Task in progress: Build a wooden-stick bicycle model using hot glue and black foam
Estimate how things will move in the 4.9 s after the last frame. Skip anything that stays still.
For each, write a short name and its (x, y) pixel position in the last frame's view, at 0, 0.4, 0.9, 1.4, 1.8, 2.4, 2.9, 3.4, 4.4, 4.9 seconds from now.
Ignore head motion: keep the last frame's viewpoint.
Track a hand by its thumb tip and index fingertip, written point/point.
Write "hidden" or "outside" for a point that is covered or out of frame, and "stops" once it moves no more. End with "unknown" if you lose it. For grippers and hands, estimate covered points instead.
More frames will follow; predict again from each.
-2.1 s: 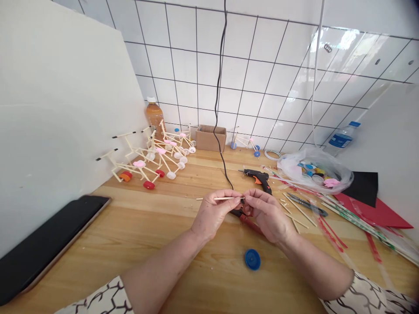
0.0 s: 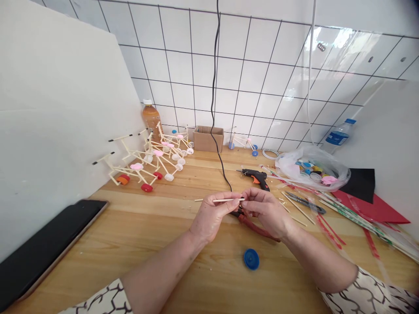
left hand: (241, 201)/(242, 196) (241, 202)/(243, 198) (242, 203)/(244, 200) (241, 203)/(243, 200) (241, 202)/(242, 198) (238, 201)/(239, 208) (237, 203)/(239, 207) (239, 206)/(243, 207) (236, 198)/(235, 201) (238, 200)/(239, 205)
right hand: (241, 204)/(243, 203) (242, 206)/(244, 204) (245, 198)/(245, 203) (243, 200)/(245, 205) (240, 198)/(242, 204) (245, 200)/(245, 206) (243, 202)/(247, 209) (243, 205)/(244, 211) (244, 198)/(246, 203) (239, 203)/(240, 211)

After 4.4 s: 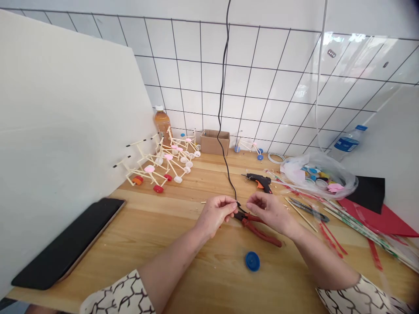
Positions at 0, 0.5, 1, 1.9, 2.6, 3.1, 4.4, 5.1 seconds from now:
small black foam strip: (238, 205) (241, 207) (241, 208) (242, 210) (240, 207) (238, 205) (232, 196) (233, 198)
left hand: (240, 205)/(239, 207) (241, 207)/(242, 210) (243, 206)/(242, 211) (245, 210)/(244, 213) (243, 208)/(239, 211) (241, 206)/(237, 209) (234, 198)/(231, 200) (234, 199)/(232, 201)
right hand: (247, 204)/(249, 209) (242, 209)/(243, 216) (244, 211)/(245, 217) (242, 210)/(243, 207) (261, 186)/(269, 192) unknown

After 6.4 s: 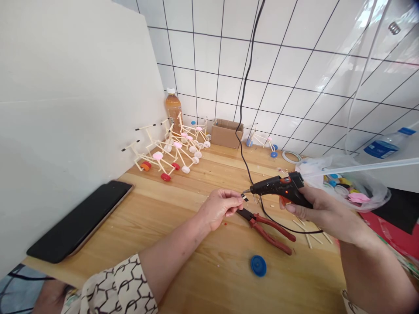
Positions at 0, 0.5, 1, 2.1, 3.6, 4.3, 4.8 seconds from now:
short wooden stick: (238, 199) (238, 198) (240, 203) (243, 204) (245, 204) hidden hidden
small black foam strip: (245, 198) (246, 199) (250, 202) (252, 203) (253, 204) (253, 206) hidden
black hot glue gun: (282, 187) (284, 172) hidden (280, 181) stops
left hand: (247, 201)/(243, 202) (247, 202)/(244, 204) (251, 204)/(246, 208) (250, 204)/(253, 213) (250, 205)/(255, 205) (247, 209)/(258, 204) (248, 209)/(257, 208)
right hand: (284, 205)/(280, 201) (282, 183)/(286, 186) unknown

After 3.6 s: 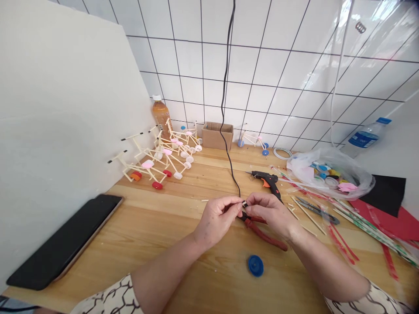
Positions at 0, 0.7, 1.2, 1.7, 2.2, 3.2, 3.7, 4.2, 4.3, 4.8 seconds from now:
left hand: (242, 205)/(247, 205) (239, 209)/(250, 204) (240, 210)/(249, 208) (239, 210)/(247, 214) (240, 209)/(250, 207) (240, 208)/(247, 210) (239, 210)/(247, 212) stops

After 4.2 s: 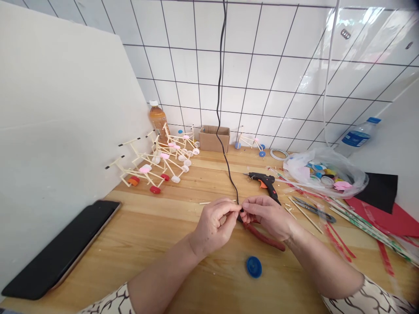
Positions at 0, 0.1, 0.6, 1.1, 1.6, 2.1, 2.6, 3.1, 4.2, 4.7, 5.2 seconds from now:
short wooden stick: hidden hidden hidden hidden hidden (227, 207) (219, 203) (212, 202) stops
small black foam strip: hidden hidden hidden hidden (236, 205) (234, 201) (226, 193) (219, 188) stops
black hot glue gun: (266, 180) (266, 180) (266, 180) (266, 180) (266, 180) (266, 180) (268, 166) (260, 174) (250, 187) stops
left hand: (238, 212)/(244, 214) (237, 212)/(244, 215) (241, 212)/(244, 214) (237, 212)/(244, 214) (237, 206)/(238, 206) (235, 203)/(234, 202) (228, 195)/(226, 195) (223, 190)/(220, 190) stops
right hand: (240, 206)/(240, 214) (240, 207)/(240, 214) (239, 211)/(242, 216) (240, 213)/(243, 220) (245, 204)/(248, 210) (267, 189)/(272, 192) (273, 179)/(273, 182) (263, 190)/(258, 182) (255, 204)/(253, 201) (256, 203)/(255, 202) (256, 204)/(257, 204)

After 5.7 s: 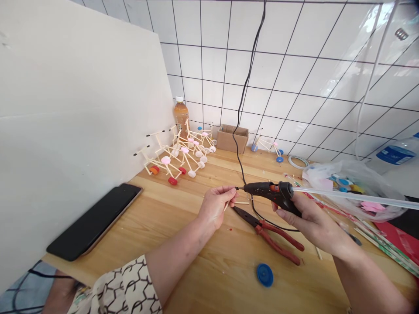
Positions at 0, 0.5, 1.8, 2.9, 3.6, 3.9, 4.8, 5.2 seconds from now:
short wooden stick: (228, 202) (229, 202) (243, 208) (247, 213) (246, 214) (246, 213) hidden hidden
small black foam strip: (236, 188) (237, 188) (255, 208) (258, 215) (257, 214) (258, 213) hidden hidden
black hot glue gun: (274, 192) (282, 182) (281, 182) (288, 184) stops
left hand: (239, 191)/(237, 190) (240, 191)/(237, 190) (255, 210)/(254, 208) (257, 218)/(257, 216) (256, 216)/(257, 216) (255, 214)/(257, 215) (252, 216)/(260, 221) (251, 214)/(258, 218)
right hand: (277, 210)/(273, 208) (286, 200)/(280, 200) (283, 192)/(281, 188) (259, 212)/(261, 222) (261, 206)/(260, 221) (264, 204)/(262, 219) (258, 216)/(261, 225) (267, 200)/(263, 215)

